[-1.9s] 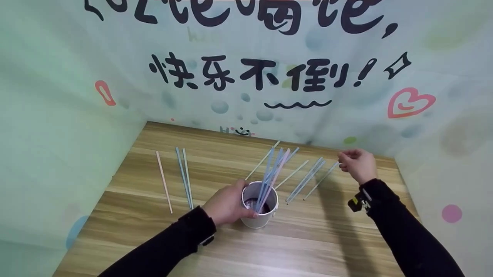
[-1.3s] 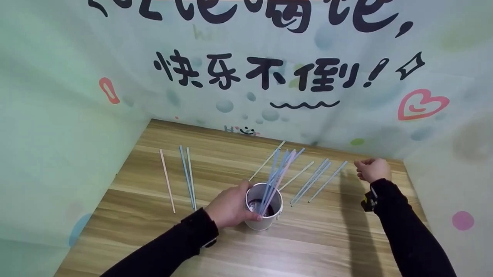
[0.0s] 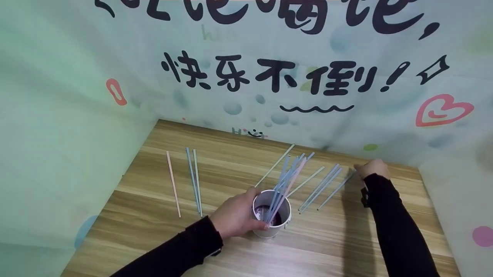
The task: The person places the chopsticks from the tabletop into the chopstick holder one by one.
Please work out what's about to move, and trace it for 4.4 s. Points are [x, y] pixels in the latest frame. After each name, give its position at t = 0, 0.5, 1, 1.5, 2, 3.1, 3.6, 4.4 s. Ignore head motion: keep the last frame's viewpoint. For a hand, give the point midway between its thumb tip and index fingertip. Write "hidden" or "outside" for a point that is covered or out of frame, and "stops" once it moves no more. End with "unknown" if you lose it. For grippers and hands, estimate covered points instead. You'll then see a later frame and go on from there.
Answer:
blue chopstick: [337, 189] [337, 189] [351, 201] [351, 203] [359, 197] [373, 174] [366, 171] [345, 170]
right hand: [354, 167] [354, 167] [357, 169] [357, 169] [365, 160] [388, 131] [381, 125] [361, 123]

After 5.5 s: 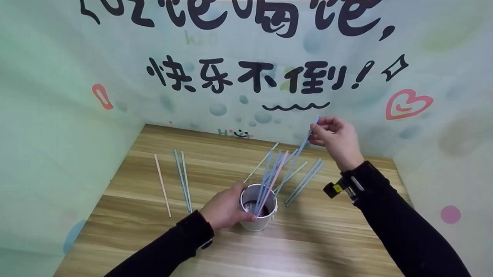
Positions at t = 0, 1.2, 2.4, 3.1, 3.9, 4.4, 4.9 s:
blue chopstick: [298, 155] [283, 171] [275, 182] stops
right hand: [311, 120] [298, 140] [286, 154] [284, 161] [311, 152] [324, 153] [325, 157]

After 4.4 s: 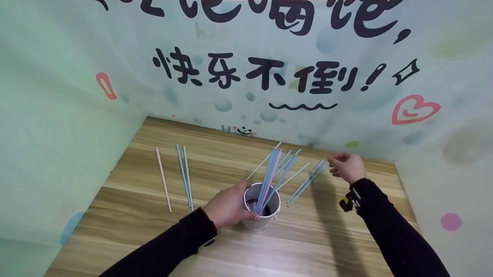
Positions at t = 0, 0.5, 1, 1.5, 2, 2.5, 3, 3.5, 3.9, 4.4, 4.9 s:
blue chopstick: [307, 184] [307, 184] [307, 184] [307, 184] [307, 184] [307, 184] [305, 183] [310, 191] [309, 196] [316, 201] [322, 204]
right hand: [328, 154] [329, 159] [329, 160] [325, 161] [323, 162] [323, 161] [323, 164] [323, 166] [324, 171] stops

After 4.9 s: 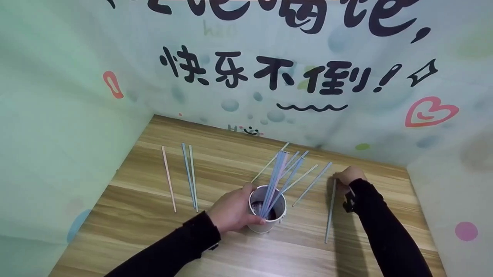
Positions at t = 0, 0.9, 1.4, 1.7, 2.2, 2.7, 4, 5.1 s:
blue chopstick: [330, 210] [339, 196] [347, 179] [348, 172] [339, 166] [324, 164] [299, 172] [285, 185]
right hand: [333, 174] [351, 154] [365, 137] [368, 129] [362, 123] [346, 121] [317, 140] [300, 152]

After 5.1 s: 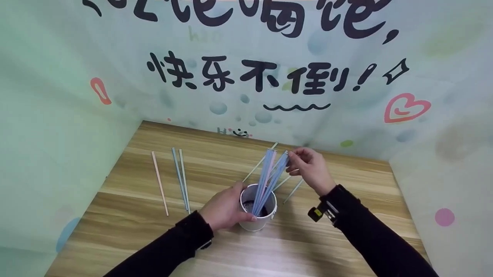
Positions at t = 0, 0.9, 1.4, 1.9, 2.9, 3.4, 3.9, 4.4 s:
right hand: [287, 150] [307, 151] [319, 155] [323, 158] [318, 159] stops

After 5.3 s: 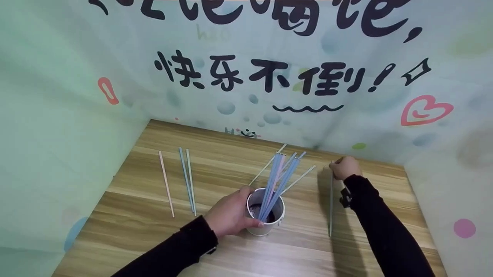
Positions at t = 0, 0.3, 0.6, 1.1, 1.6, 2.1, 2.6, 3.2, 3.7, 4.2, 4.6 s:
blue chopstick: [331, 202] [336, 196] [341, 189] [348, 177] [342, 167] [324, 164] [313, 163] [298, 175] [287, 185] [283, 187] [283, 189]
right hand: [331, 163] [337, 156] [347, 150] [363, 134] [362, 124] [345, 122] [334, 126] [319, 138] [307, 150] [300, 157] [297, 161]

